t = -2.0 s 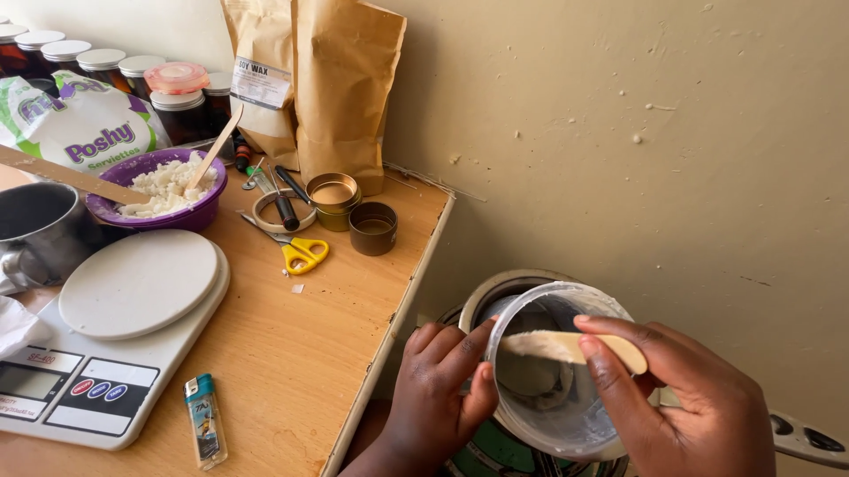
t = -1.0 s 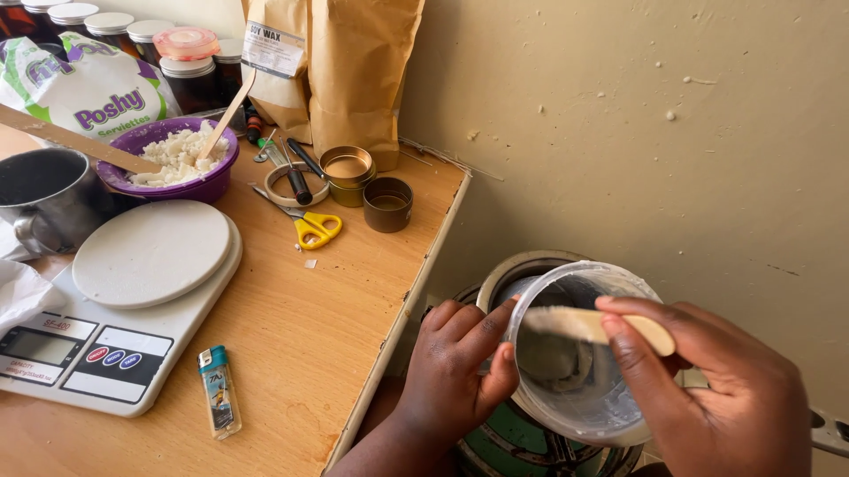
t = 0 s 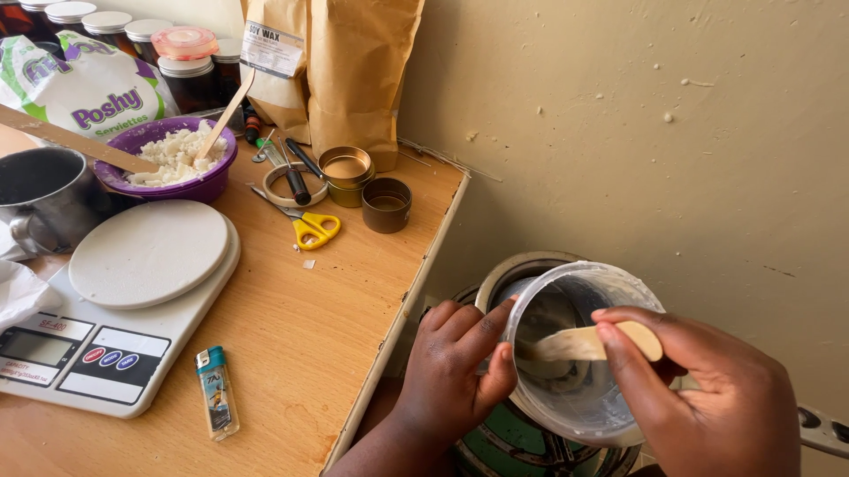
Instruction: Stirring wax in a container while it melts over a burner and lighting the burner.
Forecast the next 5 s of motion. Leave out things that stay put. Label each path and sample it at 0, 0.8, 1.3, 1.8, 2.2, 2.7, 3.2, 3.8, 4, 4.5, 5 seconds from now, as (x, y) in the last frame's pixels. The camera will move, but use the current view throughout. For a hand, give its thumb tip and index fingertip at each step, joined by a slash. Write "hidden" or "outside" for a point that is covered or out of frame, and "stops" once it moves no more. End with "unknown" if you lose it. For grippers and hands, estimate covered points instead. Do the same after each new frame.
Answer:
wooden stirring stick: (592, 343) (610, 309) (593, 340) (591, 330) (572, 325) (599, 339) (605, 307) (611, 318) (589, 337) (610, 309) (586, 319)
clear plastic jug: (585, 351) (585, 349) (587, 351) (573, 334) (574, 334) (575, 339) stops
left hand: (511, 347)/(518, 301) (509, 345)/(516, 301) (510, 344)/(518, 300) (496, 333)/(507, 302) (498, 333)/(506, 306) (499, 338)/(509, 306) stops
right hand: (616, 349)/(612, 325) (636, 325)/(641, 302) (619, 341)/(620, 322) (617, 335)/(617, 314) (594, 328)/(595, 308) (626, 333)/(625, 311) (630, 319)/(634, 296) (631, 311)/(634, 298) (606, 332)/(606, 314) (634, 321)/(636, 303) (607, 330)/(607, 313)

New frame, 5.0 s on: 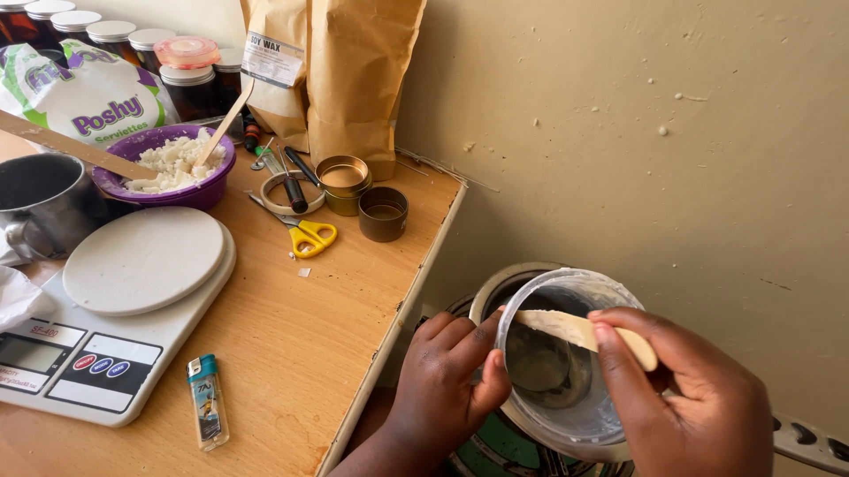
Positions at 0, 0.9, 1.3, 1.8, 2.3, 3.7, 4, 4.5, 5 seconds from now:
wooden stirring stick: (584, 333) (556, 342) (588, 322) (574, 345) (602, 346) (577, 338) (594, 319) (588, 345) (628, 334)
right hand: (604, 343)/(604, 326) (558, 346)/(557, 334) (607, 329)/(602, 300) (592, 345)/(580, 324) (622, 333)/(621, 325) (600, 336)/(586, 328) (617, 330)/(609, 303) (606, 336)/(599, 334) (648, 327)/(644, 316)

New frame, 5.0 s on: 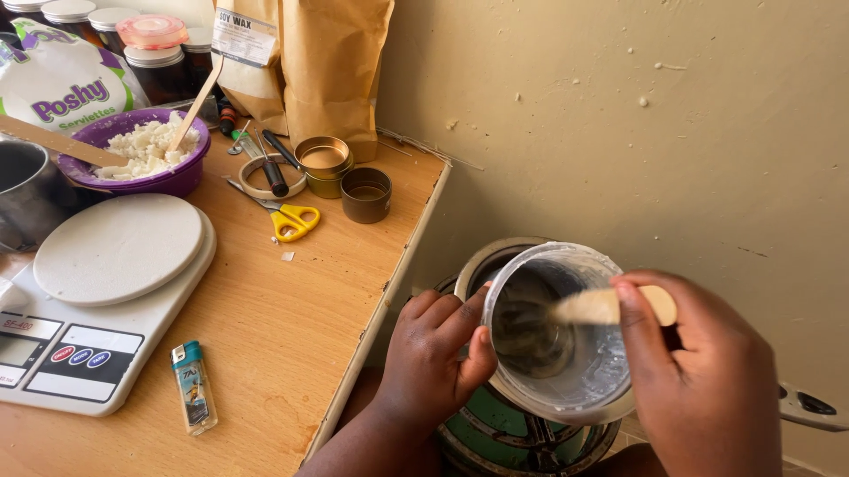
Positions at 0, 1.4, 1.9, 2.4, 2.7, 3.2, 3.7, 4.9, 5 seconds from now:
wooden stirring stick: (609, 306) (561, 319) (592, 320) (603, 294) (600, 321) (601, 294) (564, 319) (570, 327) (601, 315)
right hand: (628, 299)/(624, 289) (581, 320)/(567, 309) (612, 311)/(610, 303) (621, 296)/(624, 283) (621, 311)/(621, 302) (625, 301)/(624, 281) (582, 317)/(572, 308) (586, 320)/(583, 308) (616, 305)/(619, 298)

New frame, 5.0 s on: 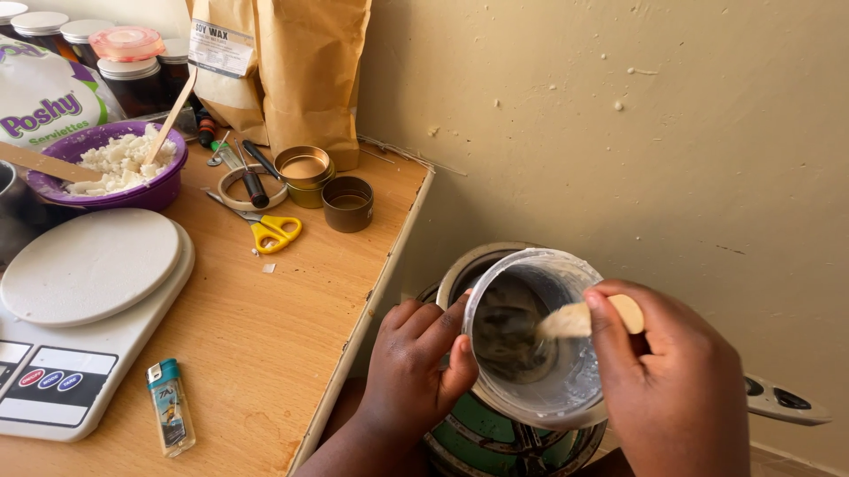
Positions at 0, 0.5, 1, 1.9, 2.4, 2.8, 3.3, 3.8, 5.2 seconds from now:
wooden stirring stick: (584, 319) (584, 299) (550, 312) (558, 330) (587, 310) (585, 323) (582, 321) (572, 316) (568, 314)
clear plastic jug: (540, 335) (539, 336) (538, 334) (538, 333) (537, 332) (533, 322) (529, 313) (526, 311) (523, 309)
left hand: (468, 339)/(472, 299) (468, 339)/(473, 297) (468, 337)/(475, 294) (467, 338)/(472, 296) (466, 337)/(472, 297) (457, 329)/(469, 297) (450, 322)/(461, 286) (449, 318)/(460, 290) (449, 308)/(452, 272)
right hand: (598, 309)/(600, 302) (603, 302)/(605, 287) (566, 321)/(559, 298) (577, 318)/(570, 313) (608, 300)/(601, 293) (613, 294)/(617, 273) (633, 288)/(610, 281) (607, 290)/(602, 283) (600, 288)/(598, 285)

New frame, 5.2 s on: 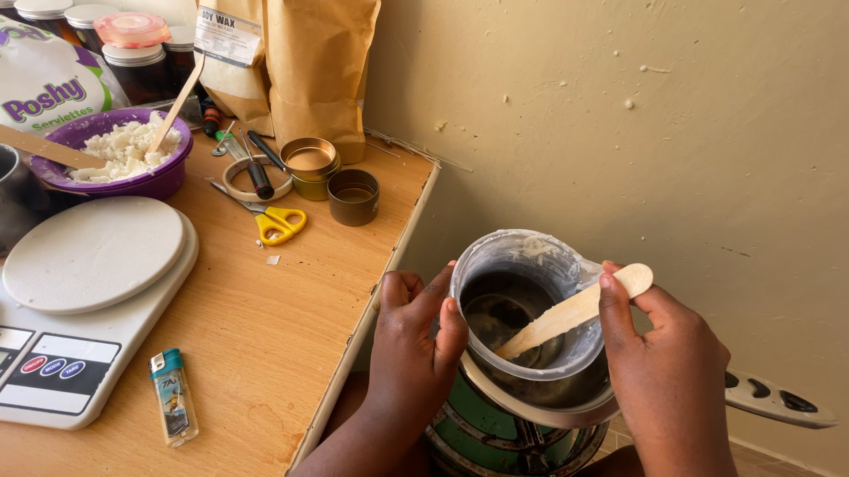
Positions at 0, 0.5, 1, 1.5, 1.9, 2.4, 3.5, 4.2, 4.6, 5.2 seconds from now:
wooden stirring stick: (574, 311) (575, 311) (574, 310) (587, 306) (607, 306) (578, 301) (554, 313) (557, 308) (559, 310) (591, 288)
clear plastic jug: (529, 305) (530, 305) (533, 304) (537, 303) (541, 306) (547, 331) stops
left hand: (454, 302)/(458, 267) (453, 303)/(457, 269) (463, 308)/(456, 267) (461, 310)/(450, 296) (462, 315)/(456, 314) (468, 323)/(463, 319) stops
right hand: (609, 285)/(606, 283) (610, 285)/(605, 284) (610, 284)/(611, 284) (628, 284)/(628, 275) (642, 286)/(642, 273) (610, 310)/(613, 284) (578, 321)/(581, 297) (580, 319)/(581, 289) (584, 319)/(589, 292) (611, 305)/(625, 278)

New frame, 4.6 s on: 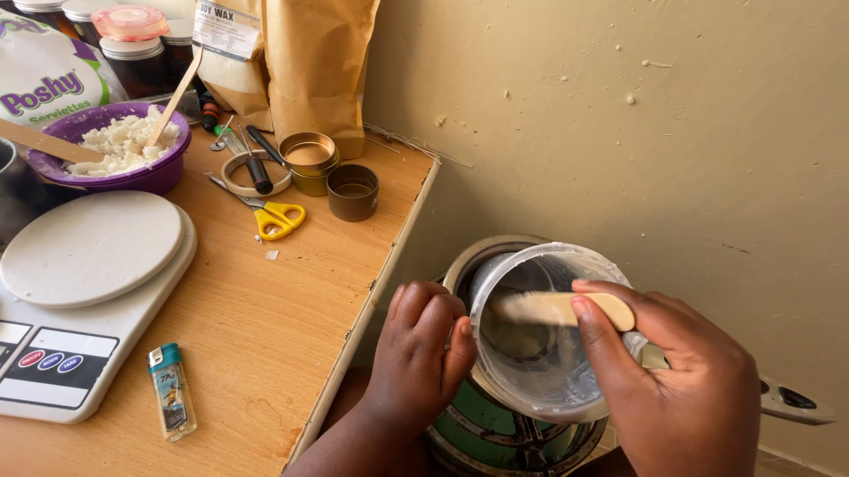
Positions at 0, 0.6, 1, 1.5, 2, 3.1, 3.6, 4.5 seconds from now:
wooden stirring stick: (562, 309) (595, 286) (599, 285) (565, 323) (589, 313) (580, 315) (595, 288) (619, 328)
right hand: (588, 318)/(592, 291) (615, 304)/(629, 277) (621, 300)/(636, 278) (585, 322)/(580, 310) (611, 312)/(610, 292) (599, 310)/(593, 297) (611, 306)/(619, 282) (668, 322)/(707, 278)

